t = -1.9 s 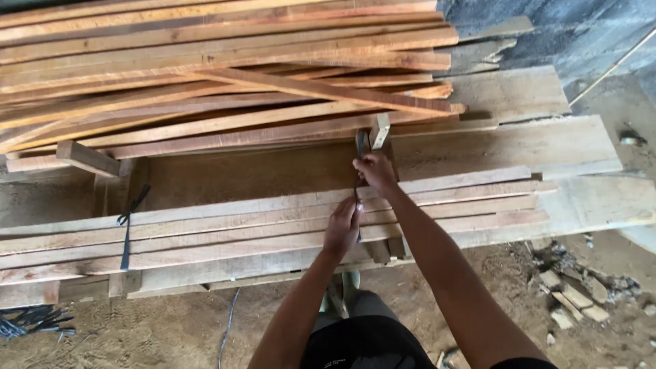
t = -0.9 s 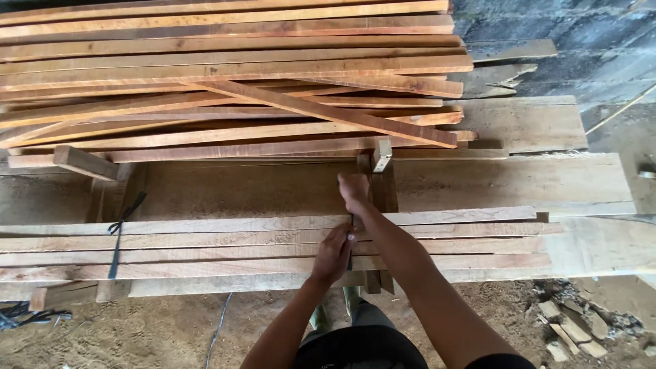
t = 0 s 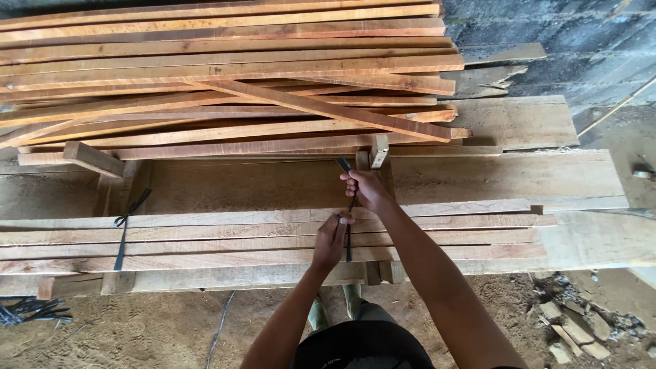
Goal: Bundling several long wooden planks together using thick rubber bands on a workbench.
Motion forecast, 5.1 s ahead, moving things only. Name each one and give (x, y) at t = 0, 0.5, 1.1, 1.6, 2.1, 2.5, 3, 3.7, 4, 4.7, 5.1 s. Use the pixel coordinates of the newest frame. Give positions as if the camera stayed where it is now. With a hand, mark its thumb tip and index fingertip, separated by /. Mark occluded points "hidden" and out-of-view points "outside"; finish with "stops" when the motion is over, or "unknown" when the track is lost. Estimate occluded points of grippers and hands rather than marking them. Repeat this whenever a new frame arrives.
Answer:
left hand: (344, 218)/(350, 220) (346, 218)/(351, 219) (356, 221)/(356, 223) (355, 229)/(353, 228) (355, 227)/(354, 222) (353, 229)/(349, 230) (350, 228)/(351, 226) (349, 229)/(346, 231) (352, 233)/(348, 234) (347, 222)/(347, 227) (345, 228)/(346, 224)
right hand: (351, 169)/(344, 179) (350, 177)/(346, 178) (345, 168)/(349, 181) (336, 166)/(342, 183) (328, 170)/(338, 179) (334, 166)/(342, 181) (330, 175)/(340, 186) (330, 175)/(339, 186) (333, 172)/(342, 184) (325, 180)/(335, 190) (331, 170)/(339, 183)

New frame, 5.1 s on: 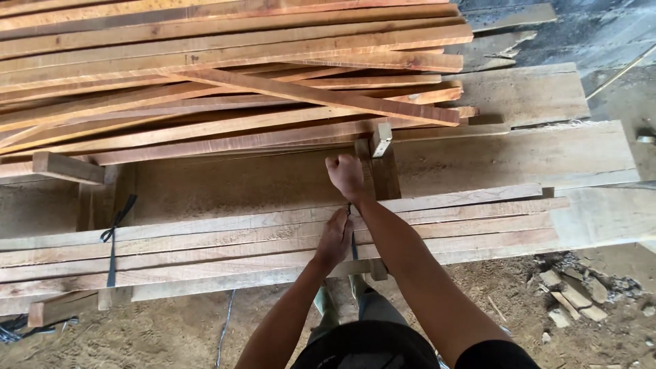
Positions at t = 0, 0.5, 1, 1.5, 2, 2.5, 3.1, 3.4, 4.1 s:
left hand: (351, 219)/(351, 215) (347, 206)/(351, 217) (351, 208)/(350, 214) (350, 213)/(351, 209) (348, 204)/(350, 214) (350, 206)/(353, 210) (345, 182)/(347, 195) (343, 180)/(344, 194) (353, 198)/(352, 204)
right hand: (332, 157)/(341, 169) (323, 164)/(338, 175) (329, 163)/(339, 173) (335, 154)/(346, 168) (322, 169)/(334, 175) (336, 153)/(345, 165) (371, 200)/(373, 202) (366, 225)/(355, 208) (365, 225)/(358, 209)

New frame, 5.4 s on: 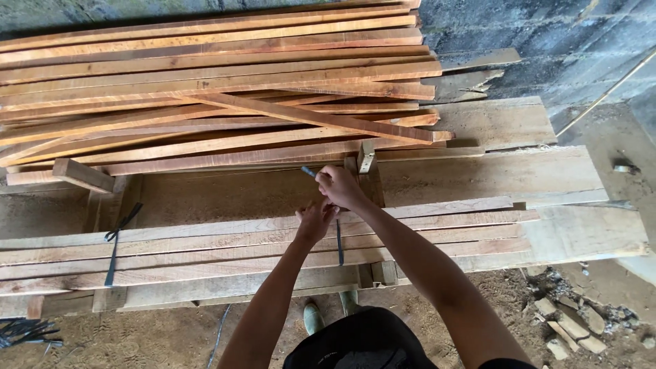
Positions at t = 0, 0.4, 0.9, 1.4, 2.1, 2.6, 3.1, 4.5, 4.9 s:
left hand: (338, 209)/(334, 201) (335, 210)/(332, 208) (336, 209)/(329, 206) (329, 214)/(320, 204) (333, 213)/(319, 206) (332, 212)/(325, 208) (336, 215)/(331, 211) stops
right hand: (318, 178)/(320, 182) (336, 210)/(344, 203) (339, 215)/(338, 205) (340, 219)/(338, 208) (338, 218)/(336, 205) (339, 210)/(338, 212) (338, 205)/(337, 210) (339, 194)/(336, 193) (332, 188)/(332, 199)

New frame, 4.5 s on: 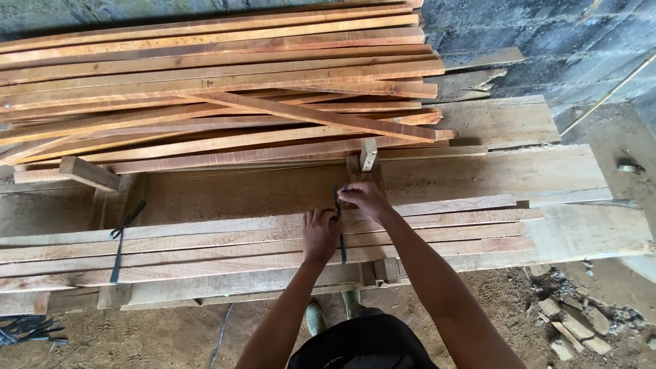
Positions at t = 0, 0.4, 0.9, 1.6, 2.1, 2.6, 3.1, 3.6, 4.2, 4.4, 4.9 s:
bundle of pale wooden planks: (233, 245) (233, 245) (233, 245) (235, 248) (235, 254) (237, 252) (229, 257) (215, 252) (208, 252) (204, 255) (200, 260)
black rubber band: (339, 217) (340, 218) (340, 222) (347, 257) (334, 198) (338, 200) (334, 197) (342, 228) (332, 232) stops
left hand: (340, 222)/(334, 215) (337, 219)/(334, 214) (335, 222)/(334, 217) (314, 227)/(313, 215) (286, 228)/(272, 215) (288, 225)/(276, 208) (281, 235)/(272, 210) (194, 233)/(186, 209) (207, 246)/(204, 220) (169, 249)/(169, 223) (172, 285)/(152, 239)
right hand: (341, 195)/(339, 193) (334, 189)/(334, 200) (330, 185)/(339, 199) (324, 209)/(336, 196) (328, 226)/(336, 205) (329, 226)/(338, 204) (331, 224)/(337, 203) (284, 224)/(309, 206) (216, 254)/(225, 221) (266, 243)/(270, 215) (289, 262)/(303, 221)

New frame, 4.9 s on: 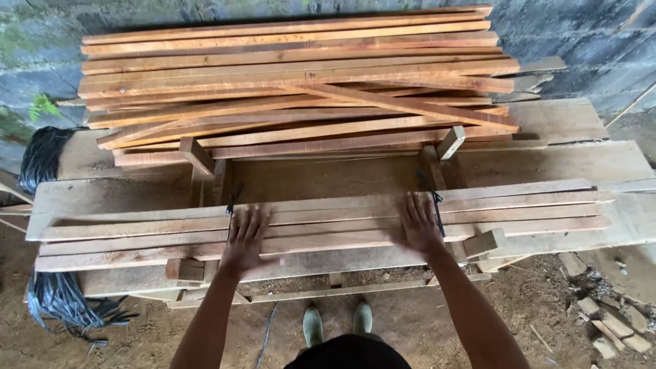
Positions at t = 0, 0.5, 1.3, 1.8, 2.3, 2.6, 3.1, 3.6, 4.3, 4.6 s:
bundle of pale wooden planks: (328, 223) (331, 226) (327, 186) (324, 187) (322, 185) (325, 182) (326, 184) (331, 184) stops
black rubber band: (437, 204) (438, 206) (440, 190) (442, 180) (440, 172) (442, 172) (440, 180) stops
left hand: (282, 255)/(268, 209) (264, 257)/(271, 215) (257, 207)/(253, 171) (267, 209)/(265, 168) (268, 208)/(263, 173) (269, 204)/(263, 171) (333, 203)/(320, 164) (335, 202)/(318, 166) stops
right hand: (386, 235)/(402, 196) (399, 245)/(395, 201) (402, 200)/(403, 161) (391, 204)/(391, 161) (391, 199)/(392, 166) (391, 197)/(396, 166) (361, 201)/(376, 165) stops

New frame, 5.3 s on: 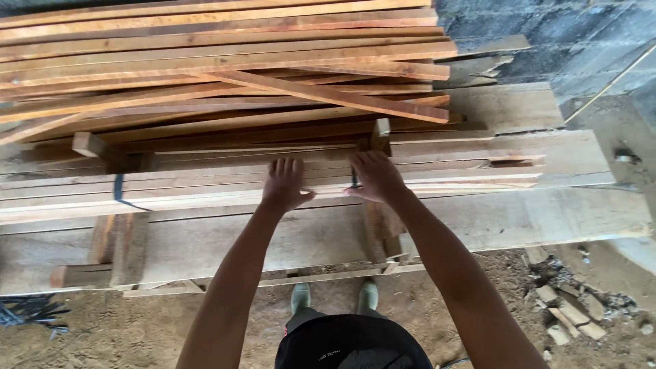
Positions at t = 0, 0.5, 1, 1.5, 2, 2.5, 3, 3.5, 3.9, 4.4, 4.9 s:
bundle of pale wooden planks: (240, 187) (238, 185) (242, 186) (241, 185) (241, 186) (244, 184) (226, 186) (232, 182) (228, 178) (229, 180) (236, 182)
black rubber band: (355, 178) (348, 181) (349, 184) (346, 181) (346, 179) (349, 187) (327, 179) (330, 178) (329, 174) (329, 175) (339, 178)
left hand: (313, 196)/(297, 161) (358, 196)/(346, 159) (352, 202)/(350, 159) (348, 199)/(346, 159) (351, 198)/(345, 158) (352, 198)/(350, 160) (397, 192)/(415, 154) (396, 189)/(417, 152) (396, 187)/(416, 149) (398, 176)/(418, 150) (392, 189)/(404, 148)
right hand: (346, 196)/(350, 158) (441, 194)/(441, 152) (441, 192)/(444, 153) (449, 191)/(441, 152) (448, 189)/(437, 150) (430, 190)/(434, 156) (464, 193)/(454, 193) (469, 193)/(443, 174) (469, 188)/(442, 164) (472, 192)/(454, 187) (478, 162)/(485, 163)

